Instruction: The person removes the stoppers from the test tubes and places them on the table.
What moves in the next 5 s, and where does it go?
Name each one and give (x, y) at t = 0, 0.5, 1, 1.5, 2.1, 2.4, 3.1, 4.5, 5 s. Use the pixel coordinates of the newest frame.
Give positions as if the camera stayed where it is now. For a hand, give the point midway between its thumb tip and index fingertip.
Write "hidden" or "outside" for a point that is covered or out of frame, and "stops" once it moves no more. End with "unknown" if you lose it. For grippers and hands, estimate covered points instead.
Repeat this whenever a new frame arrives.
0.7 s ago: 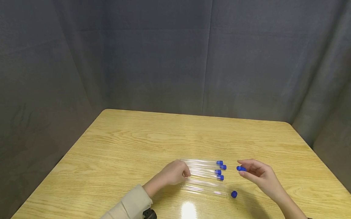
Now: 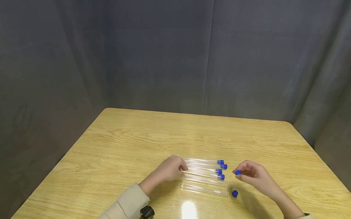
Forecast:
blue stopper: (237, 172) (233, 176) (231, 180) (229, 191) (228, 191) (230, 190) (234, 185) (233, 188) (233, 188)
right hand: (233, 170) (229, 171) (228, 176) (228, 178) (226, 186) (225, 184) (229, 181) (230, 177) (230, 178)

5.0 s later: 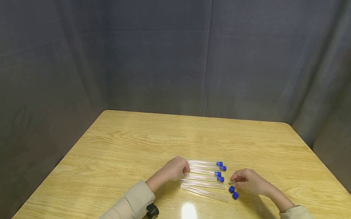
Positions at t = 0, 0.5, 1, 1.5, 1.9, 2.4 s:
clear test tube: (201, 177) (201, 177) (201, 176) (202, 170) (204, 165) (209, 166)
blue stopper: (221, 179) (221, 179) (221, 176) (222, 174) (226, 166) (231, 168)
left hand: (186, 170) (186, 171) (189, 171) (190, 166) (191, 161) (194, 160)
right hand: (229, 179) (228, 180) (228, 179) (232, 173) (232, 161) (232, 159)

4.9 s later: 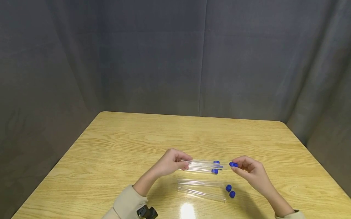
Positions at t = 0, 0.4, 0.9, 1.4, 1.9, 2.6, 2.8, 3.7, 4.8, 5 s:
clear test tube: (202, 164) (200, 168) (200, 172) (199, 175) (199, 178) stops
blue stopper: (234, 164) (234, 165) (234, 166) (234, 166) (233, 166) (234, 169) (234, 169) (232, 170) (229, 177) (228, 179)
left hand: (191, 159) (190, 162) (190, 165) (190, 168) (189, 170) (189, 173) (188, 173) (188, 173) (184, 166) (185, 166)
right hand: (230, 162) (231, 163) (231, 163) (230, 164) (230, 164) (230, 166) (229, 166) (227, 166) (224, 173) (224, 175)

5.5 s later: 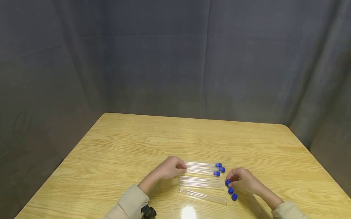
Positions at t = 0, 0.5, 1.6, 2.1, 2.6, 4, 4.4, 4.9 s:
clear test tube: (198, 172) (198, 172) (198, 172) (199, 174) (199, 176) (200, 165) (204, 166) (210, 164)
blue stopper: (217, 174) (217, 174) (217, 174) (217, 174) (218, 177) (220, 166) (224, 169) (232, 165)
left hand: (187, 167) (187, 161) (187, 166) (187, 169) (187, 171) (189, 163) (191, 161) (195, 160)
right hand: (225, 179) (226, 176) (227, 168) (227, 169) (226, 170) (229, 167) (228, 160) (227, 162)

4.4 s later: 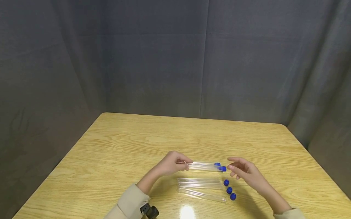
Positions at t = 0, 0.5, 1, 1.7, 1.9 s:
blue stopper: (223, 168) (231, 164) (233, 165) stops

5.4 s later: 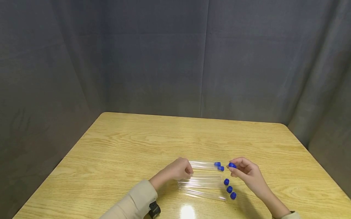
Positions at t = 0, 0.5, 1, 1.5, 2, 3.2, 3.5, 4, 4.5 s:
blue stopper: (232, 165) (231, 166) (231, 167) (229, 165) (228, 167) (225, 176) stops
left hand: (190, 172) (187, 173) (190, 170) (186, 164) (185, 163) (185, 163) (186, 160) (188, 155) (188, 160)
right hand: (228, 162) (228, 163) (227, 164) (225, 160) (225, 162) (224, 171) (225, 163) (224, 158) (224, 159)

